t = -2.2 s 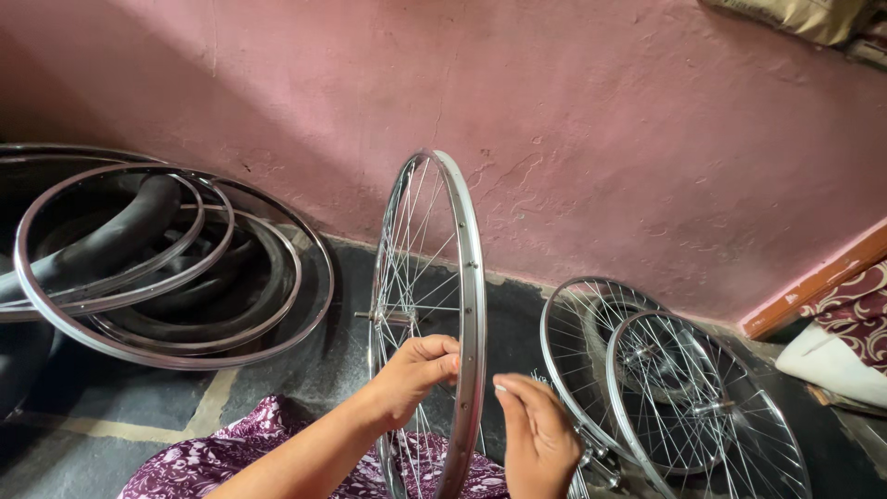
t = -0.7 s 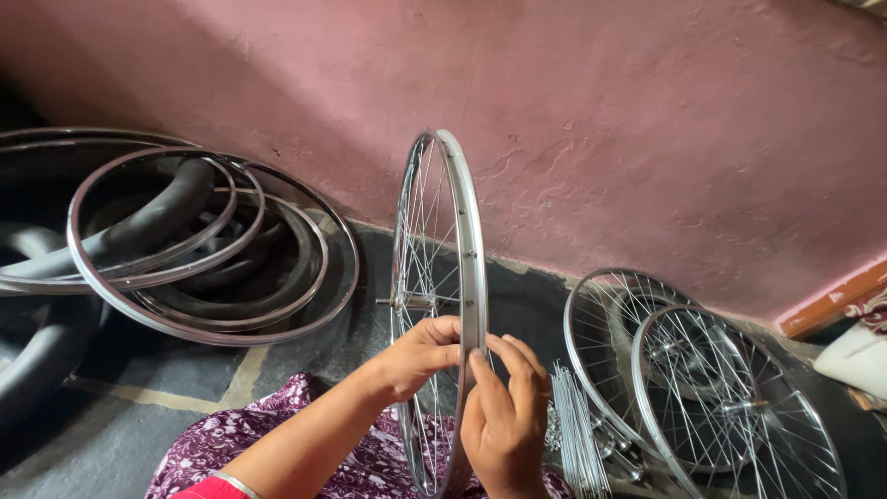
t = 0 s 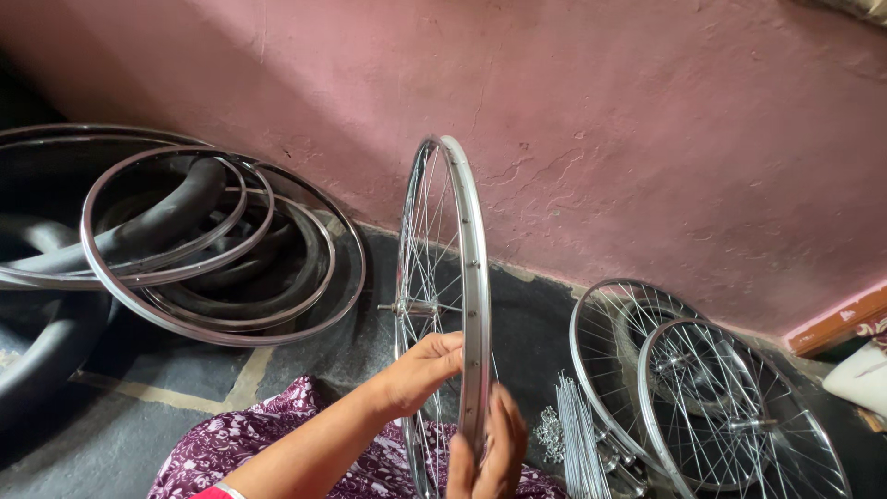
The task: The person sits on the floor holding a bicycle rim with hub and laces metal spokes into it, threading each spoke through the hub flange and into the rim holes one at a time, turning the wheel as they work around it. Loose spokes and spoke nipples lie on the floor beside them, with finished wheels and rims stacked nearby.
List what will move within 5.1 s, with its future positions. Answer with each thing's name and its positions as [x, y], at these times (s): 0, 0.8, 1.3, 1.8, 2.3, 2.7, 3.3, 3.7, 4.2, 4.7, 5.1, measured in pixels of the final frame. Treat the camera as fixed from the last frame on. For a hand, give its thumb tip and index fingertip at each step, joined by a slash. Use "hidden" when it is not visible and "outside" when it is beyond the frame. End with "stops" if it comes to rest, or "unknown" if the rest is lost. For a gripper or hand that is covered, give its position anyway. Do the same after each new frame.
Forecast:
partly laced bicycle wheel: [439, 310] [440, 310] [440, 310] [436, 304] [407, 287] [418, 292] [400, 290] [405, 296] [412, 298] [398, 302] [380, 292]
left hand: [471, 359]/[483, 368] [472, 360]/[485, 369] [464, 364]/[476, 369] [414, 340]/[441, 326] [300, 318]/[335, 269] [323, 316]/[358, 265] [355, 340]/[364, 296] [356, 371]/[367, 329] [339, 433]/[347, 389] [348, 362]/[382, 314] [285, 429]/[322, 357]
right hand: [461, 437]/[497, 405] [442, 459]/[498, 438] [437, 459]/[487, 438] [387, 465]/[439, 405] [442, 372]/[454, 353] [485, 328]/[484, 320] [420, 291]/[411, 263] [423, 278]/[430, 272] [431, 280]/[423, 279] [385, 317]/[382, 299] [490, 379]/[491, 369]

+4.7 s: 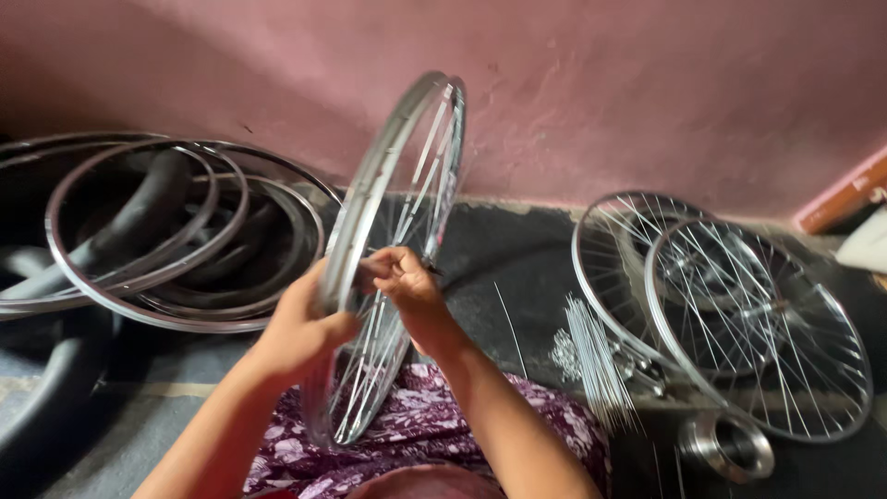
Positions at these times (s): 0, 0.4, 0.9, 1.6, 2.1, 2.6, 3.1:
partly laced bicycle wheel: [388, 261] [367, 255] [355, 233] [393, 240] [370, 235] [390, 240] [381, 241]
left hand: [349, 328]/[373, 276] [302, 400]/[323, 328] [291, 350]/[308, 277] [316, 357]/[348, 295] [281, 331]/[293, 277] [284, 345]/[312, 295] [280, 346]/[300, 302]
right hand: [379, 278]/[374, 261] [502, 317]/[502, 308] [554, 373]/[551, 364] [550, 347]/[552, 347] outside outside outside

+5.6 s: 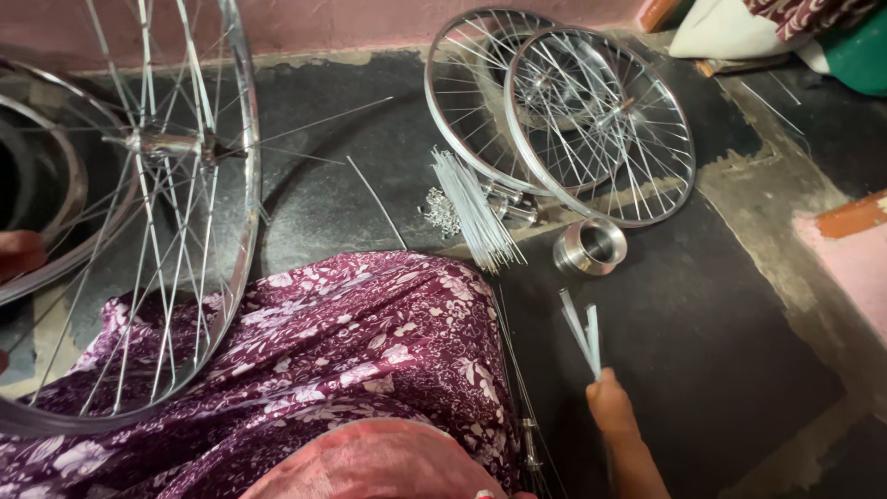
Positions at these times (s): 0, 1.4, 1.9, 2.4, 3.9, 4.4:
partly laced bicycle wheel: [139, 147] [115, 160] [139, 151] [134, 152] [131, 115] [245, 133]
small bunch of metal spokes: [586, 340] [482, 213] hidden hidden hidden hidden
left hand: [44, 321]/[41, 257] [77, 369]/[75, 287] [117, 357]/[118, 269] [106, 357]/[101, 276] [86, 327]/[88, 195] [311, 274]/[291, 208]
right hand: [595, 379]/[601, 373] [490, 217]/[489, 201] [522, 312]/[543, 294] [543, 347]/[548, 349] [438, 193]/[444, 191] [361, 306]/[354, 322]

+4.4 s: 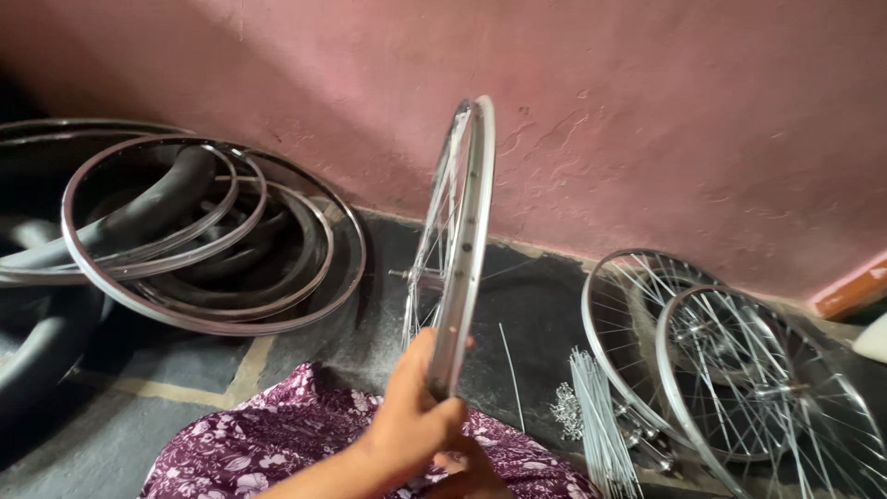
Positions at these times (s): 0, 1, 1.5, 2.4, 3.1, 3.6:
partly laced bicycle wheel: [446, 277] [444, 291] [441, 292] [438, 291] [426, 290] [428, 288]
left hand: [454, 408]/[462, 347] [458, 371]/[464, 378] [475, 354]/[480, 357] [472, 349]/[483, 346] [456, 361]/[473, 362] [453, 368]/[468, 356]
right hand: [457, 457]/[442, 470] outside [535, 426]/[540, 407] [480, 372]/[480, 358] [464, 411]/[467, 374] [437, 450]/[489, 422]

